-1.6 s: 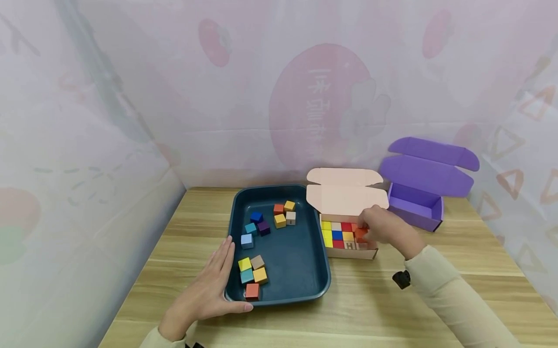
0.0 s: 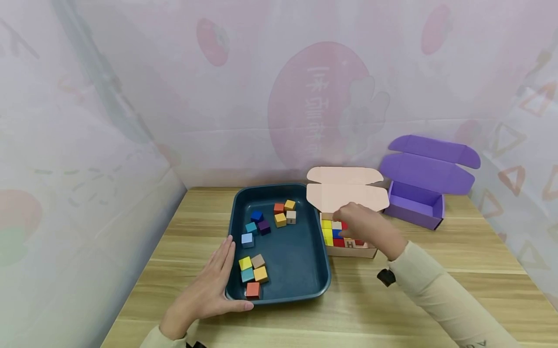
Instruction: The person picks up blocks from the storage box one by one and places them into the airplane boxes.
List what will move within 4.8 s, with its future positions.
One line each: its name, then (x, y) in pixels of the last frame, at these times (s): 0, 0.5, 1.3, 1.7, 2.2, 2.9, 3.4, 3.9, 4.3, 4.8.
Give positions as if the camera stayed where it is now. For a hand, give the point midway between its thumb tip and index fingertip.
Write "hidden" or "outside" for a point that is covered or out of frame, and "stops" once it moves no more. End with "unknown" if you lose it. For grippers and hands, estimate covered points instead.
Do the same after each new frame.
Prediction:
orange block: (253, 290) (253, 290) (253, 290) (253, 290) (250, 290) (272, 276) (311, 246) (348, 232) (359, 238) (360, 240)
right hand: (330, 232) (287, 254) (254, 292) (247, 290) (244, 289) (266, 276) (307, 245) (343, 232) (354, 237) (355, 240)

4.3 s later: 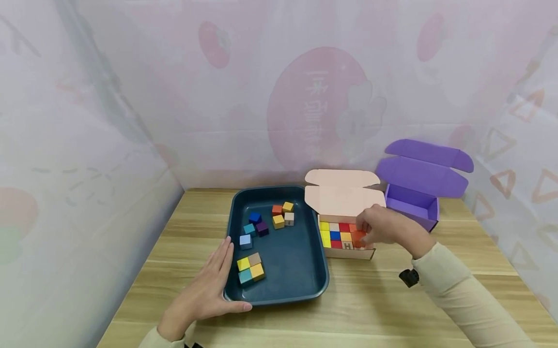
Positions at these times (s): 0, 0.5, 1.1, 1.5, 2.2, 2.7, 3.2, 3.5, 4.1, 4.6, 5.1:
orange block: (358, 239) (358, 241) (356, 242) (357, 243) (349, 206) stops
pink cardboard box: (345, 216) (345, 216) (345, 216) (345, 216) (345, 216) (346, 214) (344, 209) (342, 203) (342, 186) (344, 181) (350, 178)
right hand: (352, 238) (353, 242) (352, 244) (352, 242) (353, 235) (350, 246) (351, 244) (349, 236) (344, 218) (345, 214) (396, 200)

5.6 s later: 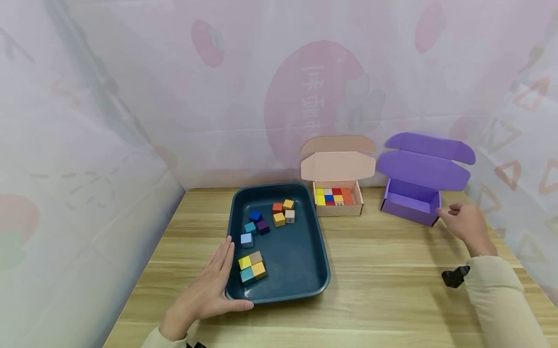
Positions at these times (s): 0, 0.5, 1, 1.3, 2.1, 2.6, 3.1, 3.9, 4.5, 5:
purple cardboard box: (418, 186) (418, 186) (419, 189) (420, 197) (403, 211) (373, 218) (358, 219) (356, 219) (361, 223) (373, 233)
right hand: (436, 208) (432, 210) (433, 215) (438, 225) (424, 240) (396, 247) (379, 248) (373, 224) (374, 234) (380, 245)

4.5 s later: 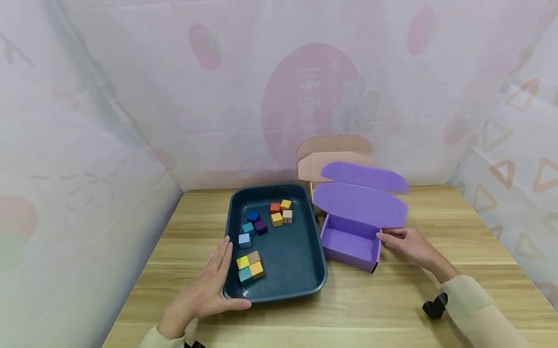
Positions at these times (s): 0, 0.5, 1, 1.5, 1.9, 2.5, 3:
purple cardboard box: (357, 221) (369, 232) stops
right hand: (371, 233) (376, 244) (366, 249) (358, 254) (352, 285) (310, 281) (271, 236)

